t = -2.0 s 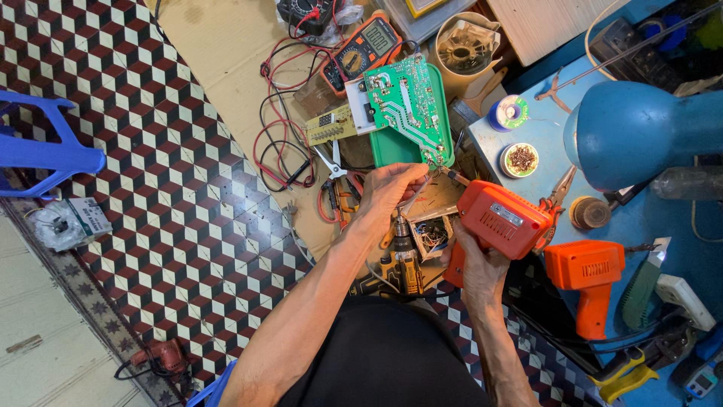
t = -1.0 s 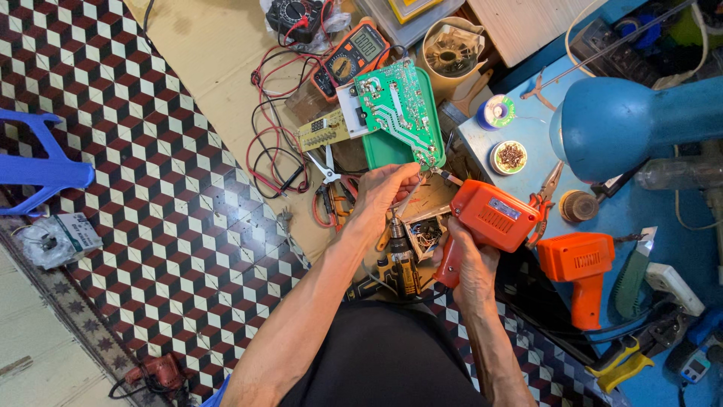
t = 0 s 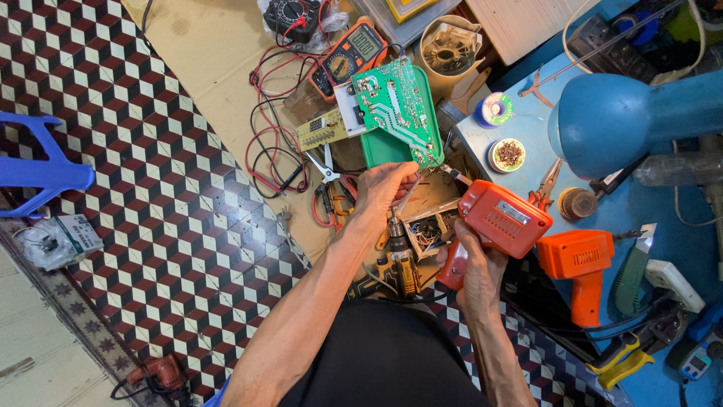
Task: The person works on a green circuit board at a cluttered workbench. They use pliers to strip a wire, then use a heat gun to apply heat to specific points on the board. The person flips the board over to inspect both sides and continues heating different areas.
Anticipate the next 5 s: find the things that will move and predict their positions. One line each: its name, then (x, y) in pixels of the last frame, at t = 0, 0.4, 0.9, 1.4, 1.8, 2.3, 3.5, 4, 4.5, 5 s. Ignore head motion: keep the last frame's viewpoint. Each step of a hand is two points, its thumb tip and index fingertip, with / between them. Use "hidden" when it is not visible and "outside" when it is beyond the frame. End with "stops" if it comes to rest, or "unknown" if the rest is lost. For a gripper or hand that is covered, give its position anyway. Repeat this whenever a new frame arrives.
orange soldering gun with label: (503, 219) (514, 228) (526, 256) (517, 284) (596, 270) (609, 266) (671, 246) (658, 241) stops
grey power cord: (404, 198) (405, 197) (405, 198) (397, 196) (395, 198) (396, 197) (400, 198) (401, 198) (405, 189) (383, 194)
left hand: (413, 165)/(411, 170) (413, 166)/(411, 169) (412, 165)/(412, 171) (411, 164)/(408, 169) (412, 165)/(409, 170) (412, 163)/(409, 169) (411, 164)/(410, 168) (412, 164)/(411, 170) (398, 185)/(398, 176) (387, 326)/(404, 310)
right hand: (458, 227)/(462, 219) (472, 232)/(476, 223) (495, 258)/(489, 252) (490, 286)/(480, 284) (578, 272)/(550, 268) (591, 264)/(569, 252) (644, 290)/(637, 280) (490, 259)/(506, 245) (438, 236)/(454, 225) (491, 221)/(496, 216)

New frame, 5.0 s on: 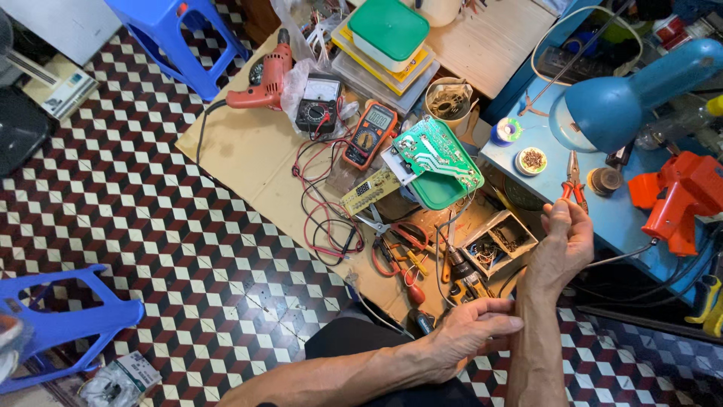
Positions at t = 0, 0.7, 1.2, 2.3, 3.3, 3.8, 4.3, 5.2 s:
green circuit board with heatsink: (430, 154) (430, 154) (430, 154) (431, 151) (431, 154) (436, 151) (455, 168) (450, 162)
grey power cord: (453, 223) (453, 223) (453, 223) (448, 209) (445, 211) (461, 204) (486, 202) (485, 191)
left hand: (512, 323)/(514, 310) (475, 317)/(476, 310) (386, 147)/(386, 144) (401, 116)/(404, 124) (397, 118)/(399, 128) (401, 121)/(404, 131) (411, 161)/(411, 158) (436, 121)/(435, 120)
right hand: (562, 205)/(560, 201) (532, 207)/(528, 203) (476, 225)/(477, 227) (459, 207)/(457, 207) (457, 209)/(455, 210) (467, 204)/(465, 204) (505, 194)/(506, 193) (502, 186)/(502, 186)

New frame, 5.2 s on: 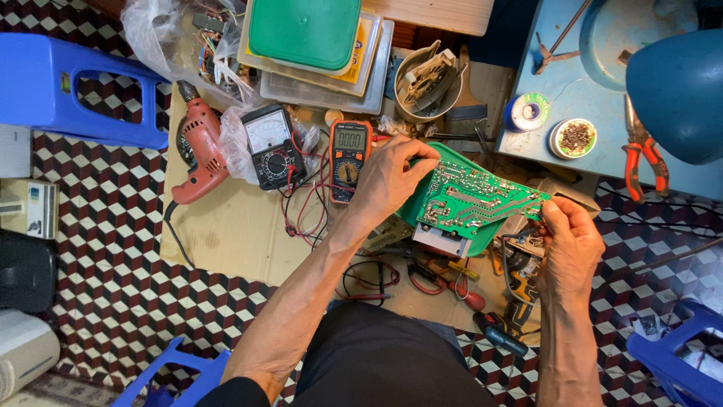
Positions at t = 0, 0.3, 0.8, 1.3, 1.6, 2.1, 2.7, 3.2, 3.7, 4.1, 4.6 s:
blue desk lamp: (680, 96) (680, 96) (663, 96) (611, 90) (612, 92) (610, 93) (603, 101) stops
grey power cord: (533, 236) (507, 256) stops
left hand: (433, 164)/(430, 158) (438, 161)/(436, 155) (438, 167)/(436, 155) (438, 166)/(437, 154) (438, 167)/(438, 155) (439, 167)/(437, 155) (426, 178)/(426, 155) (441, 190)/(429, 180) (450, 184)/(433, 179) (439, 181)/(429, 165) (430, 179)/(430, 173)
right hand: (550, 205)/(548, 198) outside (716, 52)/outside (651, 80)/(634, 66) (649, 98)/(633, 80) (657, 104)/(635, 85) (647, 178)/(651, 159) (542, 208)/(544, 200) (548, 211)/(542, 205) (524, 213)/(524, 209) (565, 284)/(572, 273)

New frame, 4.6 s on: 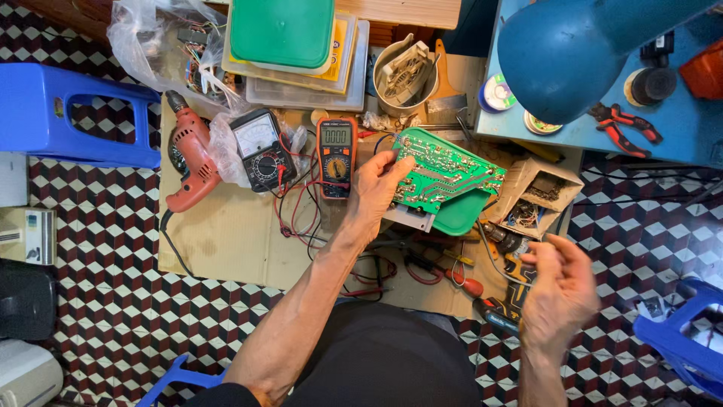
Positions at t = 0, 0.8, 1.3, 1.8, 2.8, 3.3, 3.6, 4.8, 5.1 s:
green circuit board with heatsink: (438, 175) (441, 183) (449, 179) (447, 183) (445, 189) stops
grey power cord: (488, 246) (471, 245) (506, 279) stops
left hand: (410, 162)/(411, 157) (417, 165)/(422, 170) (425, 162)/(430, 165) (423, 160)/(425, 169) (420, 167)/(427, 177) (414, 163)/(424, 168) (411, 156)/(425, 167) (418, 172)/(423, 177) (417, 174)/(420, 176)
right hand: (546, 249)/(551, 239) (479, 240)/(475, 241) (443, 229)/(438, 225) (432, 236)/(433, 232) (433, 240)/(433, 240) stops

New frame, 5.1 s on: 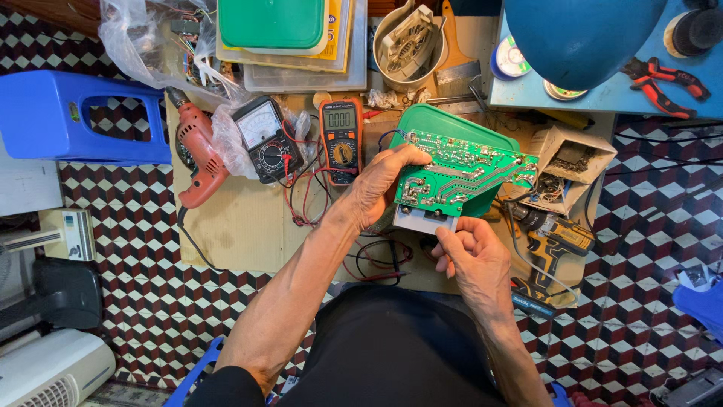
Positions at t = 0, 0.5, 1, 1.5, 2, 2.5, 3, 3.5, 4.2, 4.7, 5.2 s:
green circuit board with heatsink: (454, 173) (453, 174) (448, 173) (444, 171) (452, 175) (443, 180) (442, 187) (452, 177) (461, 161) (458, 160) (458, 153)
grey power cord: (528, 261) (528, 261) (528, 261) (538, 194) (562, 195) (556, 203) (535, 210) (538, 205) (558, 181) (550, 178) (567, 173)
left hand: (423, 156)/(427, 158) (426, 157)/(436, 147) (421, 154)/(430, 152) (419, 149)/(428, 153) (419, 164)/(425, 145) (398, 188)/(390, 142) (380, 236)/(407, 181) (393, 215)/(417, 181) (438, 99)/(440, 93) (437, 93)/(441, 95) (422, 89)/(428, 95)
right hand: (442, 231)/(445, 227) (441, 230)/(443, 226) (449, 232)/(445, 229) (547, 214)/(539, 203) (574, 219)/(561, 213) (565, 226)/(555, 220) (545, 229)/(533, 224) (544, 225)/(532, 224) (561, 195)/(551, 193) (552, 192)/(543, 190) (576, 190)/(565, 183)

